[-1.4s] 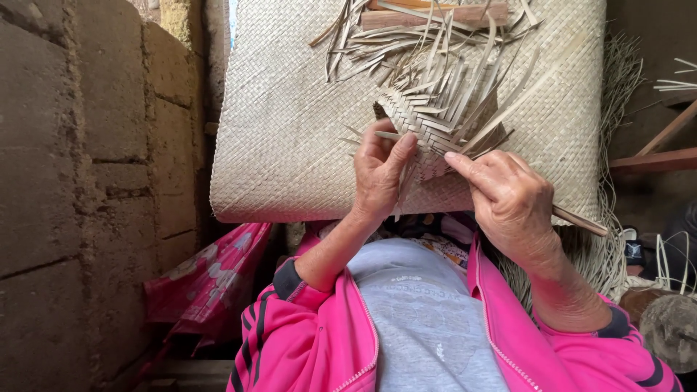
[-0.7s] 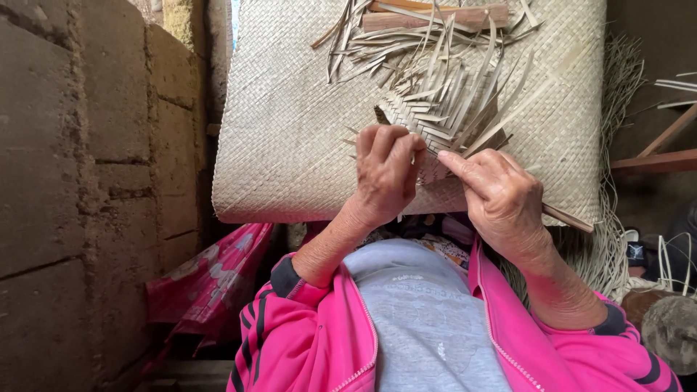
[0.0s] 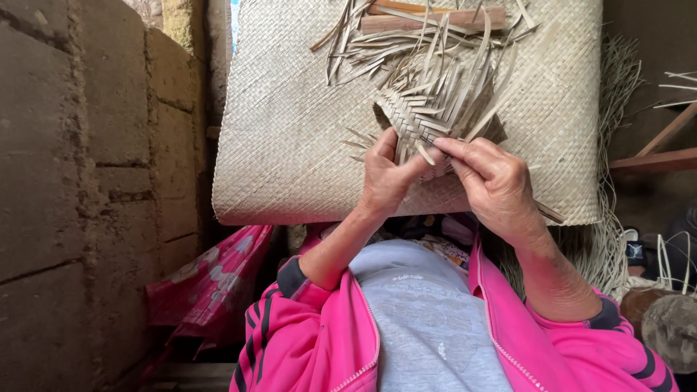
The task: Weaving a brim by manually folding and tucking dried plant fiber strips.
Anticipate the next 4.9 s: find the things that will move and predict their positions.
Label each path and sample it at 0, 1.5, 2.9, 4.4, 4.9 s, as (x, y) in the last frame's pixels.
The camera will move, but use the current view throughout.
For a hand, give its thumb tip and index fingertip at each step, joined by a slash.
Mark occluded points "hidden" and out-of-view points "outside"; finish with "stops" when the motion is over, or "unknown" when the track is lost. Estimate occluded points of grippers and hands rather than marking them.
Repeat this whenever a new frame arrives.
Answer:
thin wooden stick tool: (534, 204) (539, 195) (532, 190) (528, 211) (544, 222)
left hand: (445, 159)/(423, 130) (413, 136)/(421, 159) (422, 163)/(414, 155) (437, 165)/(423, 151) (429, 142)/(419, 158)
right hand: (451, 158)/(435, 139) (455, 161)/(443, 156) (449, 170)/(445, 166) (454, 169)/(432, 150) (478, 177)/(449, 156)

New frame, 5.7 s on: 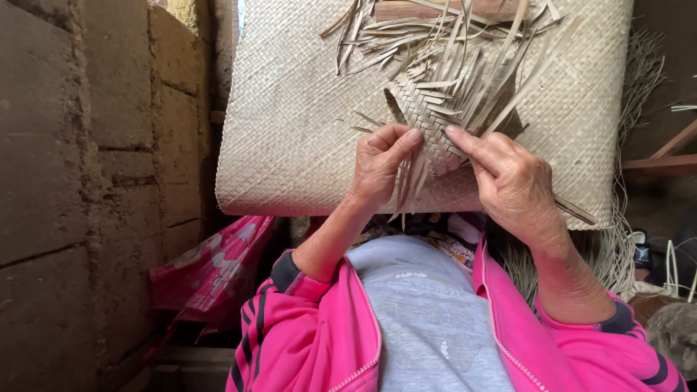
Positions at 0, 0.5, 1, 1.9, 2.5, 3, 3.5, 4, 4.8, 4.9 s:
thin wooden stick tool: (553, 199) (577, 215) (579, 208) (549, 204) (560, 201) (557, 203) (560, 202) (563, 203) (565, 196) (566, 196)
left hand: (422, 131)/(422, 139) (425, 136)/(429, 143) (432, 138)/(433, 147) (440, 136)/(438, 151) (432, 142)/(429, 126) (435, 160)/(446, 153) (436, 156)/(431, 154) (431, 158)/(426, 157) (439, 160)/(444, 151) (444, 161)/(438, 156)
right hand: (473, 154)/(446, 129) (484, 175)/(454, 154) (485, 170)/(450, 154) (466, 164)/(459, 158) (476, 166)/(470, 152) (467, 161)/(462, 157) (470, 162)/(463, 156) (469, 165)/(465, 159) (469, 170)/(461, 158) (467, 168)/(459, 153)

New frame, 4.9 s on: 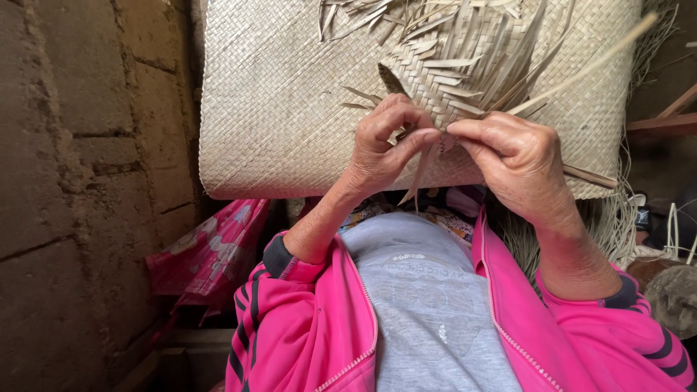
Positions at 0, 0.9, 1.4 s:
thin wooden stick tool: (566, 170) (578, 178) (578, 194)
left hand: (435, 137)/(428, 132) (441, 137)/(442, 135) (423, 126)/(417, 129)
right hand: (460, 144)/(451, 129) (480, 150)/(455, 132) (494, 166)/(454, 132)

